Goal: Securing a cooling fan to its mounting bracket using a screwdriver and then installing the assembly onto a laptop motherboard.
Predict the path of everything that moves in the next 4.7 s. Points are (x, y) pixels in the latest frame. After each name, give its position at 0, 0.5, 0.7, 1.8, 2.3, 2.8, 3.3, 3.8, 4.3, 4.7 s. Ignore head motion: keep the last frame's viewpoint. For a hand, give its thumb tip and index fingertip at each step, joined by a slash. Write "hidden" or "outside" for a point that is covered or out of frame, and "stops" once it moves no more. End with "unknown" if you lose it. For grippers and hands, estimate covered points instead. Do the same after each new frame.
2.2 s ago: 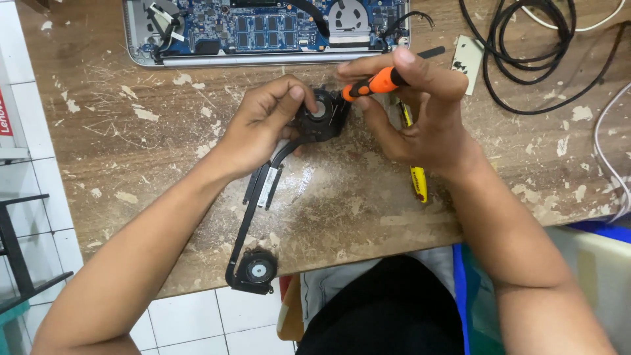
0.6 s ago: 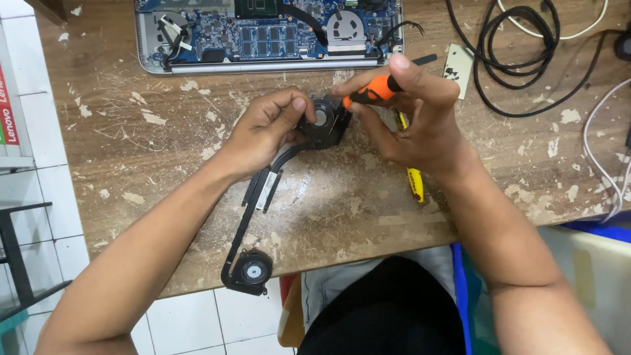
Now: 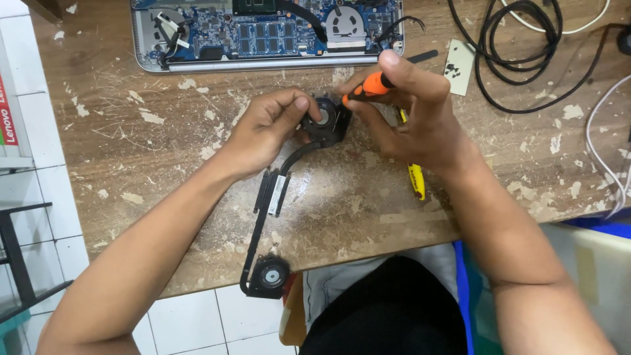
orange and black screwdriver: (371, 87) (376, 81) (369, 84) (354, 89) (351, 92) (348, 94) (348, 94) (357, 85) (370, 84) (381, 92)
black dual cooling fan and heat pipe assembly: (270, 192) (280, 198) (280, 195) (274, 206) (276, 210) (270, 223) (270, 227) (274, 212) (296, 155) (308, 153)
left hand: (306, 106)/(318, 121) (311, 108)/(324, 121) (306, 101)/(317, 105) (332, 146)/(331, 130) (323, 143)/(336, 125) (328, 154)/(335, 129) (334, 159)/(336, 127) (320, 155)/(327, 113) (287, 157)/(302, 125) (281, 154)/(313, 132)
right hand: (350, 109)/(387, 65) (345, 107)/(394, 50) (340, 112)/(381, 60) (343, 109)/(357, 66) (345, 112)/(351, 70) (334, 109)/(346, 75) (335, 107)/(345, 74) (343, 110)/(360, 62) (353, 111)/(371, 55) (363, 123)/(384, 62)

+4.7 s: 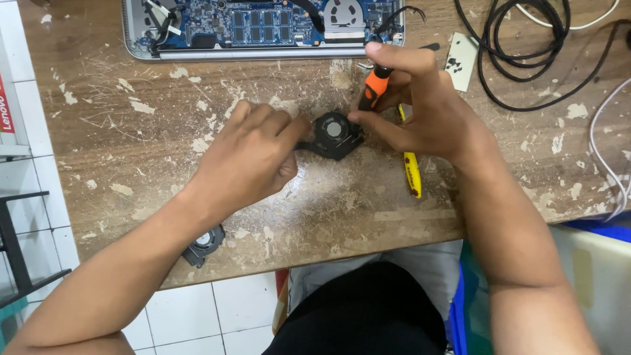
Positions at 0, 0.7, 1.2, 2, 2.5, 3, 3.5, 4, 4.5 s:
orange and black screwdriver: (375, 86) (364, 74) (355, 77) (345, 94) (350, 85) (333, 90) (341, 85) (349, 88) (339, 102)
black dual cooling fan and heat pipe assembly: (300, 147) (314, 147) (315, 148) (318, 147) (319, 148) (318, 148) (318, 147) (290, 146) (286, 148)
left hand: (271, 148)/(305, 126) (296, 160)/(320, 117) (307, 153)/(323, 116) (312, 152)/(322, 118) (304, 144)/(322, 116) (309, 144)/(319, 120) (310, 152)/(321, 118) (309, 155)/(308, 128) (309, 153)/(305, 133)
right hand: (356, 118)/(377, 54) (340, 99)/(373, 43) (337, 104)/(363, 50) (342, 111)/(349, 75) (337, 108)/(354, 58) (322, 105)/(328, 67) (321, 109)/(340, 60) (331, 110)/(353, 67) (318, 122)/(344, 77)

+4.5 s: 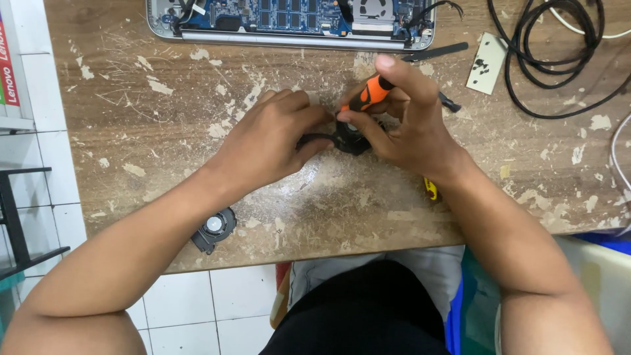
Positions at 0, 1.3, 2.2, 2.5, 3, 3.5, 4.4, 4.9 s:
orange and black screwdriver: (369, 95) (352, 105) (359, 96) (397, 74) (383, 70) (394, 60) (391, 63) (383, 83)
black dual cooling fan and heat pipe assembly: (305, 139) (304, 138) (299, 137) (273, 156) stops
left hand: (327, 146)/(326, 125) (328, 146)/(316, 133) (327, 140)/(301, 92) (286, 96)/(293, 77) (312, 107)/(307, 91) (317, 100)/(322, 92) (318, 107)/(321, 100) (317, 108)/(317, 102)
right hand: (342, 115)/(381, 68) (329, 123)/(347, 82) (338, 120)/(358, 66) (361, 90)/(421, 46) (363, 77)/(409, 63) (374, 65)/(422, 46) (369, 67)/(417, 44) (358, 94)/(412, 72)

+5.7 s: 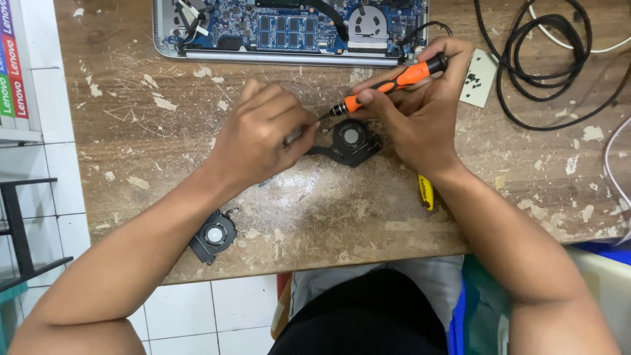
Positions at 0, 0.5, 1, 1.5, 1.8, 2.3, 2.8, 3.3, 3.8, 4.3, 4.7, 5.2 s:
orange and black screwdriver: (391, 85) (410, 72) (414, 71) (422, 58) (429, 56) (447, 68) (425, 89) (400, 106) (391, 101) (389, 103) (390, 101) (397, 100)
black dual cooling fan and heat pipe assembly: (308, 152) (293, 155) (293, 150) (276, 164) (292, 141) (285, 143) (280, 144) (273, 152) stops
left hand: (317, 124)/(313, 128) (326, 179)/(322, 147) (320, 155)/(318, 146) (326, 142)/(336, 109) (349, 124)/(362, 125) (341, 129)/(364, 125) (350, 120)/(353, 129) (347, 125)/(346, 134) stops
right hand: (365, 89)/(415, 68) (386, 71)/(441, 47) (397, 67)/(448, 36) (414, 51)/(460, 6) (416, 50)/(467, 4) (403, 74)/(500, 18) (386, 109)/(473, 69) (365, 129)/(438, 93) (361, 125)/(426, 88) (357, 122)/(420, 94) (358, 122)/(422, 86) (363, 118)/(433, 88)

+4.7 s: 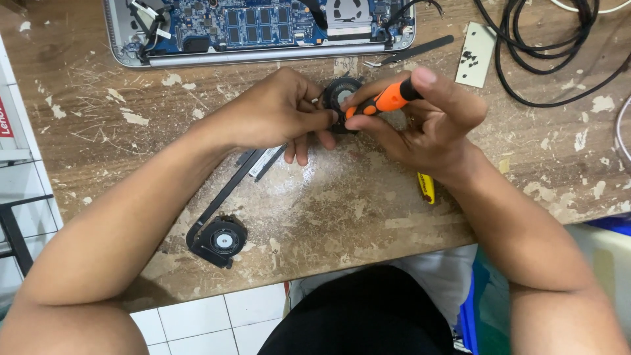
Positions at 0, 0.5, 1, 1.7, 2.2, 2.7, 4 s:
orange and black screwdriver: (382, 102) (388, 99) (383, 100) (366, 124) (358, 122) (364, 119) (367, 106)
right hand: (348, 125)/(416, 86) (353, 120)/(429, 87) (350, 123)/(417, 84) (350, 134)/(380, 115) (338, 134)/(371, 114) (354, 131)/(382, 105) (354, 119)/(398, 81)

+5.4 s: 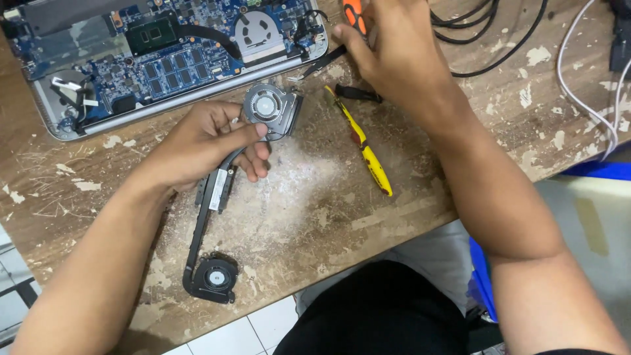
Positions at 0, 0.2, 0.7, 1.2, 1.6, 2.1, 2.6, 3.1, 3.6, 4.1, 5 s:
orange and black screwdriver: (354, 15) (338, 20) (355, 37) stops
black dual cooling fan and heat pipe assembly: (215, 187) (217, 189) (218, 156) (219, 128) (228, 131) (248, 145) (191, 113) (263, 96) (287, 129) (205, 125) (194, 128)
open silver laptop with blue motherboard: (173, 47) (173, 47) (173, 47) (173, 47) (191, 57) (183, 63) (200, 96) (190, 98) stops
left hand: (265, 136)/(267, 150) (268, 135)/(266, 149) (177, 70)/(187, 82) (162, 110)/(172, 68) (232, 134)/(214, 89) (215, 128)/(209, 109) (247, 183)/(240, 182) (275, 213)/(249, 113) (211, 182)/(239, 133) (136, 167)/(144, 115) (139, 159)/(132, 121)
right hand: (339, 27)/(357, 25) (335, 43)/outside (277, 197)/(255, 170) (280, 172)/(272, 148) (292, 169)/(282, 150) (306, 165)/(291, 148) (298, 174)/(280, 161) (268, 162)/(258, 156) (279, 151)/(254, 97) (318, 126)/(296, 113) (320, 174)/(277, 125)

